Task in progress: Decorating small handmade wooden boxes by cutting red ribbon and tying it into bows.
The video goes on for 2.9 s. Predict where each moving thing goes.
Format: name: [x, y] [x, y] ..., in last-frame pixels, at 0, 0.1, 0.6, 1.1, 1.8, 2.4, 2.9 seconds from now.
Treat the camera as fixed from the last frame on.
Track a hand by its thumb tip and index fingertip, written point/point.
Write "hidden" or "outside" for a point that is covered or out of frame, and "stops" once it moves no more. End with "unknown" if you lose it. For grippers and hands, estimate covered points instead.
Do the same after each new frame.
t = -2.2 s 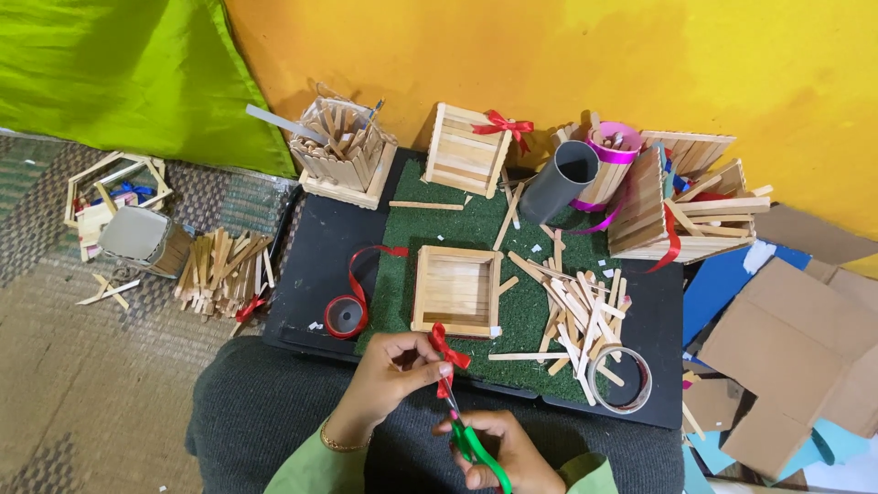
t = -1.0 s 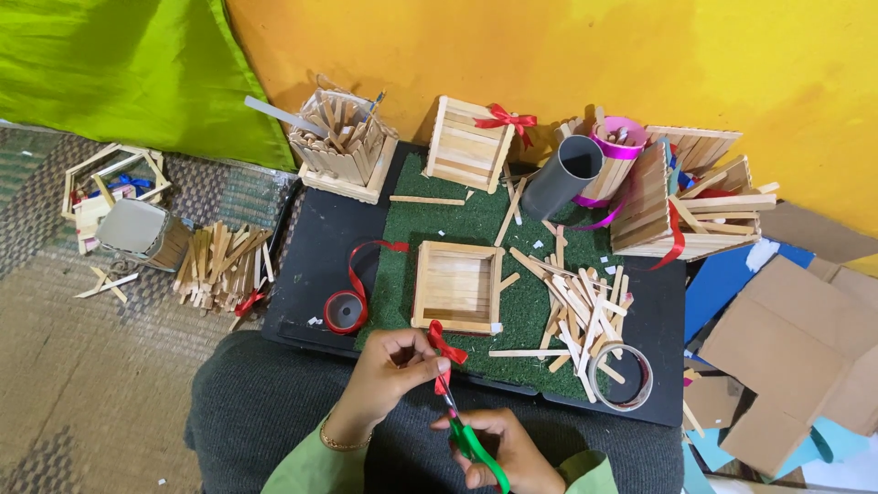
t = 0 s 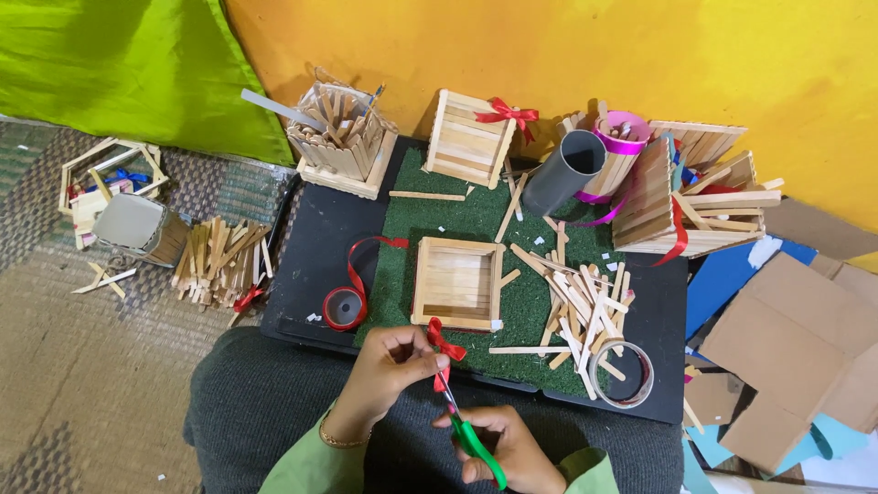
small red ribbon bow: [442, 347] [442, 347] [440, 346] [439, 348] [446, 351] [457, 376] [420, 420]
green-handled scissors: [461, 427] [461, 427] [462, 427] [461, 428] [464, 428] [471, 427] outside
left hand: [449, 359]/[425, 371] [449, 359]/[424, 370] [447, 358]/[421, 368] [446, 360]/[417, 368] [449, 358]/[430, 368] [419, 393]/[446, 350] [428, 419]/[440, 437]
right hand: [459, 476]/[435, 425] [459, 477]/[434, 426] [457, 477]/[435, 429] [452, 480]/[434, 430] [472, 475]/[437, 432] [489, 470]/[443, 436] outside

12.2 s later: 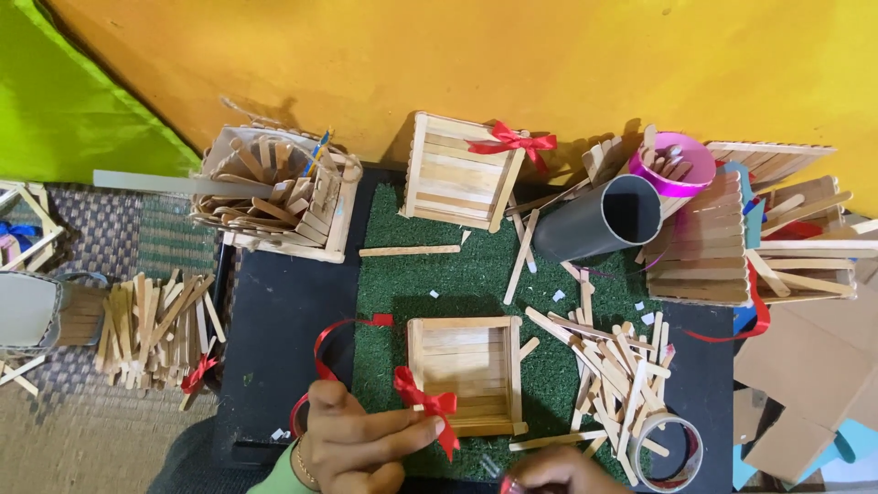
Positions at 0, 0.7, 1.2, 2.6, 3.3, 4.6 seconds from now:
small red ribbon bow: [431, 405] [406, 437] [451, 473] hidden hidden hidden
green-handled scissors: [502, 479] [553, 384] [555, 430] stops
open square popsicle-stick box: [465, 375] [465, 375] [465, 375] [439, 397] stops
left hand: [374, 450]/[409, 444] outside outside [471, 481]/[468, 435] stops
right hand: outside/[507, 482] [546, 409]/[575, 348] [473, 435]/[460, 427] [504, 418]/[504, 394] [513, 414]/[506, 405] [509, 417]/[508, 409]

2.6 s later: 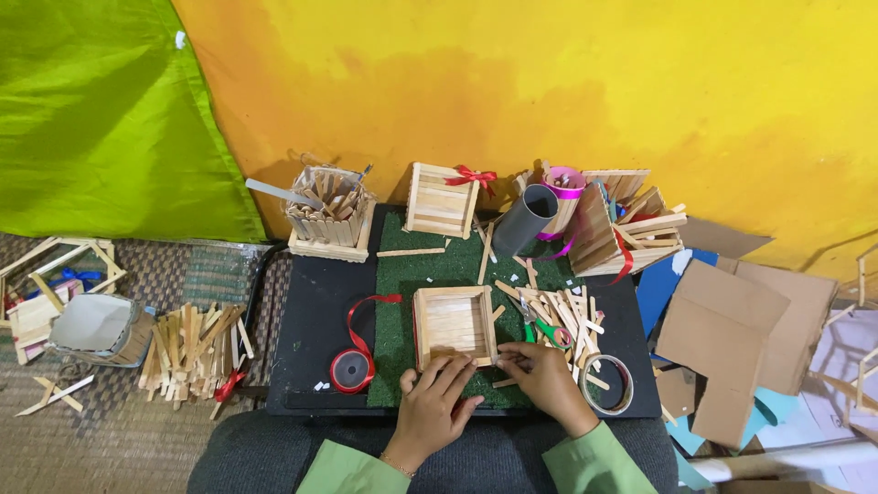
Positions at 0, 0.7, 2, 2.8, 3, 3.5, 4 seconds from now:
right hand: [499, 362]/[497, 349] [505, 364]/[500, 358] [503, 365]/[501, 360] [508, 360]/[505, 352] [504, 364]/[503, 356] [499, 362]/[502, 363] [505, 368]/[507, 364]

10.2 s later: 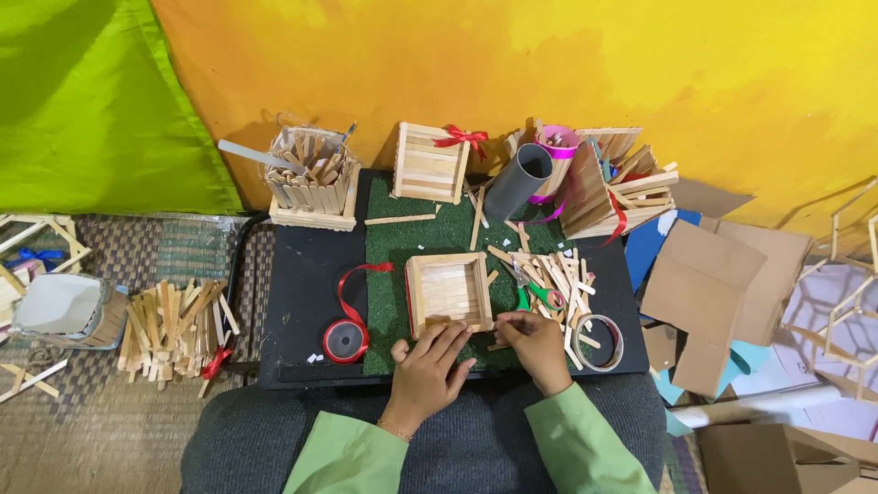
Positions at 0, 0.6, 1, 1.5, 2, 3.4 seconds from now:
small red ribbon bow: hidden hidden [457, 378] [463, 376] [492, 346] [508, 316]
left hand: [473, 358]/[470, 327] [469, 356]/[469, 325] [427, 356]/[430, 339] [449, 394]/[443, 375] [480, 347]/[482, 349] [495, 323]/[497, 322]
right hand: [498, 324]/[494, 320] [511, 322]/[512, 320] [504, 349]/[496, 343] [467, 374]/[468, 367] [503, 349]/[502, 322] [502, 324]/[517, 292]

